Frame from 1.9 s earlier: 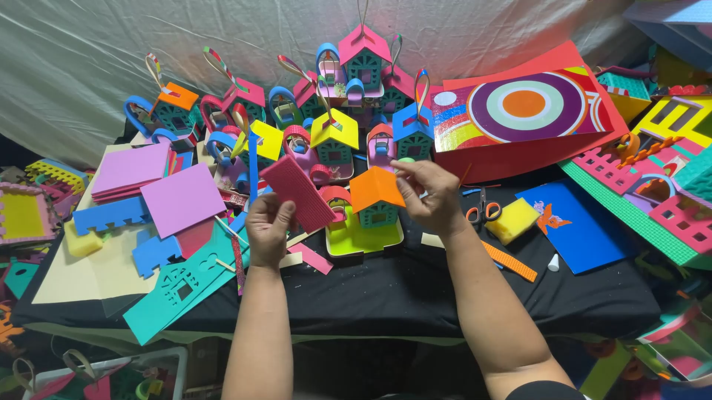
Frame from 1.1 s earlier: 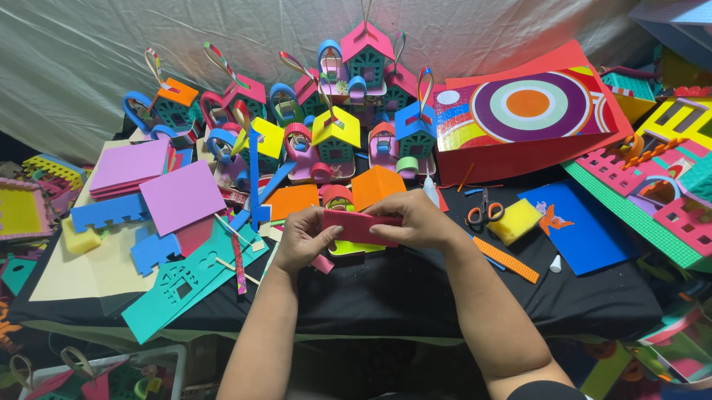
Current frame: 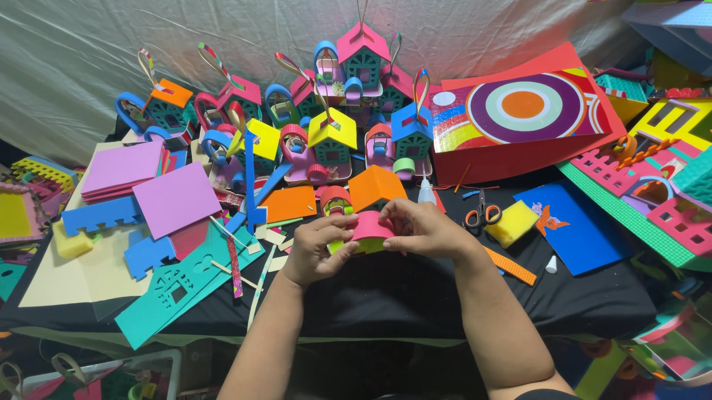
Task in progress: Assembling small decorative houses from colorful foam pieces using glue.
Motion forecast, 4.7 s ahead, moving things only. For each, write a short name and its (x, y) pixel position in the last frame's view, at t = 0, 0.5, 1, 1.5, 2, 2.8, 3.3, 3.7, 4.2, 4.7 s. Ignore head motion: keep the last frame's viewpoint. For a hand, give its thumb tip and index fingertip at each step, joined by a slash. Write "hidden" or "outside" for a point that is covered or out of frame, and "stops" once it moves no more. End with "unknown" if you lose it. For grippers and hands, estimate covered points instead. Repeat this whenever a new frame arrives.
pink ribbed foam rectangle: (372, 226) (372, 233) (373, 236) (364, 239) (371, 199) (364, 214) (303, 186) (253, 181) (296, 177) (257, 185)
black and orange scissors: (482, 212) (482, 212) (482, 212) (482, 212) (482, 212) (482, 212) (482, 206) (473, 200) (462, 192) (448, 209)
left hand: (360, 242)/(353, 238) (365, 249)/(366, 231) (366, 249)/(363, 221) (315, 267)/(347, 212) (374, 175)/(378, 196) (356, 197)/(364, 212) (279, 182)/(298, 186) (267, 180)/(228, 180) (305, 183)/(288, 165) (251, 190)/(244, 179)
right hand: (382, 247)/(380, 222) (375, 242)/(365, 210) (373, 242)/(364, 215) (375, 238)/(367, 236) (396, 210)/(393, 193) (434, 203)/(426, 197) (476, 219)/(487, 206) (487, 214)/(494, 200) (469, 210)/(475, 176) (432, 217)/(443, 200)

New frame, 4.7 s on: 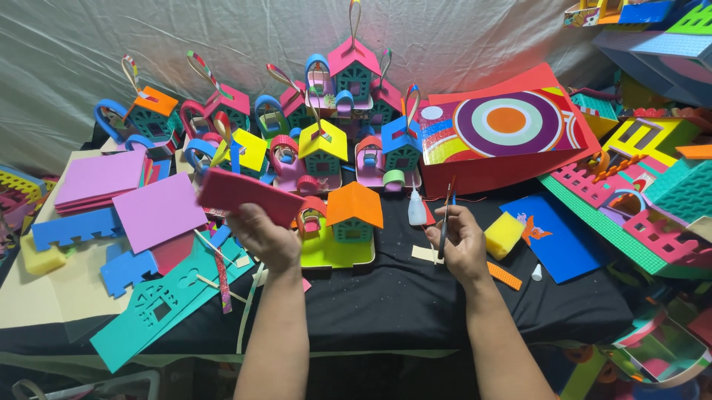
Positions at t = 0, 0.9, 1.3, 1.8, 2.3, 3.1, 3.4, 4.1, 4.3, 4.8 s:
pink ribbed foam rectangle: (251, 197) (269, 248) (263, 249) stops
lilac foam sheet: (159, 211) (159, 211) (159, 211) (159, 204) (159, 198) (104, 174) (110, 177) stops
long notched blue foam piece: (76, 228) (76, 228) (76, 228) (76, 228) (76, 228) (76, 228) (76, 228) (98, 209) stops
left hand: (247, 201)/(239, 191) (276, 251)/(274, 250) (291, 254)/(293, 257) (200, 237)/(169, 192) (195, 229)/(168, 190) (112, 200)/(109, 177) (121, 239)/(104, 228) (91, 243)/(64, 206) (91, 240)/(42, 199) (55, 239)/(57, 225)
right hand: (426, 229)/(436, 213) (426, 223)/(445, 210) (429, 224)/(447, 209) (428, 226)/(446, 212) (427, 226)/(444, 212) (426, 230)/(439, 210) (425, 230)/(438, 209) (426, 230)/(438, 209) (425, 229)/(438, 209) (430, 225)/(450, 204)

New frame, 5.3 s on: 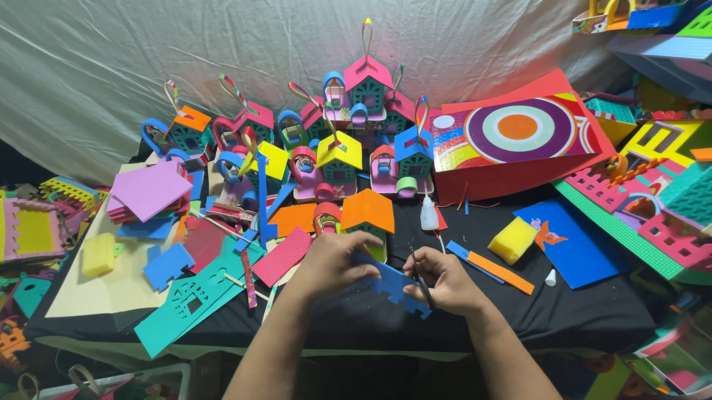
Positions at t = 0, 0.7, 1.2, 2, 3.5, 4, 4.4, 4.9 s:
black and orange scissors: (421, 280) (465, 253) (434, 282) (427, 285) stops
long notched blue foam piece: (389, 282) (435, 212) (404, 203) (409, 206) stops
left hand: (379, 275)/(381, 244) (424, 223)/(429, 227) (402, 221)/(402, 221) (408, 225)/(406, 222) (416, 229)/(411, 241) stops
right hand: (400, 291)/(402, 270) (440, 254)/(459, 238) (414, 288)/(426, 266) (406, 287)/(414, 267) stops

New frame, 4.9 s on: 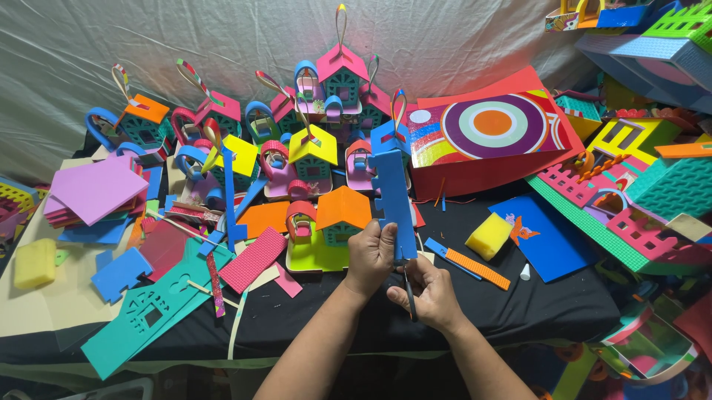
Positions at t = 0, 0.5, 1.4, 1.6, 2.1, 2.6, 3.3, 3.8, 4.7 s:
left hand: (394, 229)/(390, 242) (396, 229)/(392, 241) (394, 230)/(389, 245) (394, 230)/(389, 245) (392, 230)/(390, 242) (390, 222)/(392, 249) (389, 225)/(391, 253) (393, 228)/(395, 256) (396, 233)/(399, 256)
right hand: (388, 290)/(395, 273) (388, 291)/(393, 273) (388, 292)/(394, 275) (387, 291)/(394, 275) (386, 291)/(400, 283) (386, 283)/(397, 269) (384, 281)/(410, 262) (386, 280)/(415, 260) (387, 285)/(411, 249)

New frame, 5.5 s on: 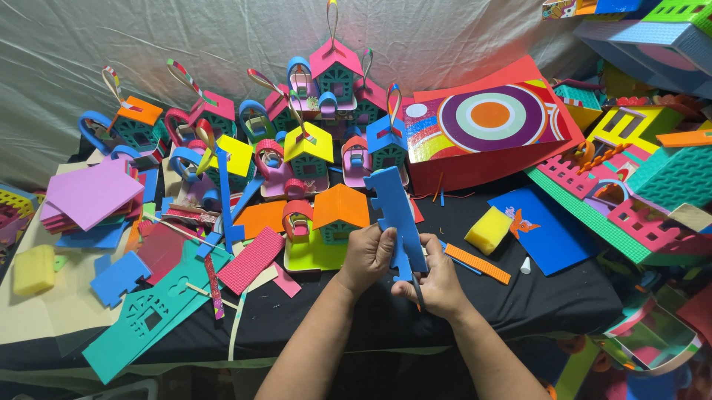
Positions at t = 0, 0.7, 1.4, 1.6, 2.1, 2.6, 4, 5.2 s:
long notched blue foam piece: (396, 222) (392, 223) (400, 228) (399, 230) (403, 235) (401, 245) (406, 262) (413, 274)
left hand: (393, 226)/(392, 249) (387, 222)/(388, 254) (395, 228)/(392, 253) (397, 231)/(395, 256) (398, 234)/(394, 260) (397, 237)/(395, 258) (396, 238)/(391, 261) (403, 247)/(402, 262)
right hand: (388, 289)/(406, 245) (385, 305)/(402, 248) (387, 284)/(402, 253) (383, 282)/(403, 254) (380, 285)/(404, 255) (397, 294)/(407, 257) (395, 300)/(405, 260) (395, 293)/(408, 259)

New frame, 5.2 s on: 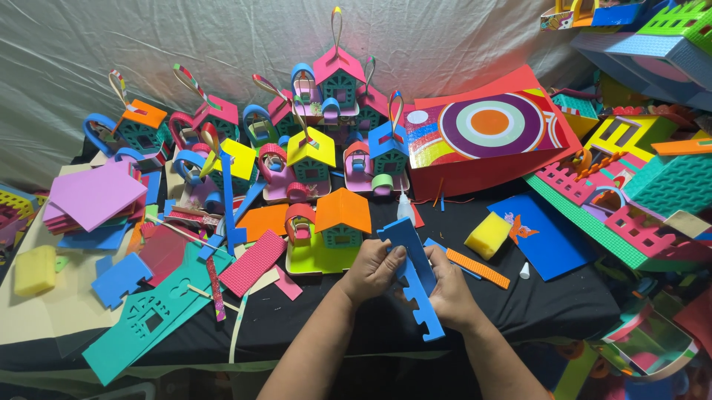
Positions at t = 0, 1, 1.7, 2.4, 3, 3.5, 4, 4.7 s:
black and orange scissors: hidden hidden hidden hidden (417, 237) (419, 255) (475, 186) (468, 192)
long notched blue foam piece: (413, 278) (419, 294) (422, 299) (420, 303) (421, 311) (415, 315) (414, 229) (450, 181)
plain narrow blue foam strip: hidden hidden hidden hidden hidden (434, 285) (469, 268) (467, 261)
left hand: (404, 251)/(402, 266) (403, 250)/(400, 268) (405, 253)/(404, 269) (408, 249)/(401, 274) (409, 254)/(408, 269) (412, 256)/(407, 273) (373, 230)/(381, 240) (484, 281)/(447, 287)
right hand: (395, 296)/(408, 263) (398, 305)/(409, 265) (398, 300)/(409, 262) (391, 295)/(410, 261) (393, 294)/(412, 261) (396, 285)/(413, 256) (452, 193)/(495, 145) (453, 197)/(462, 183)

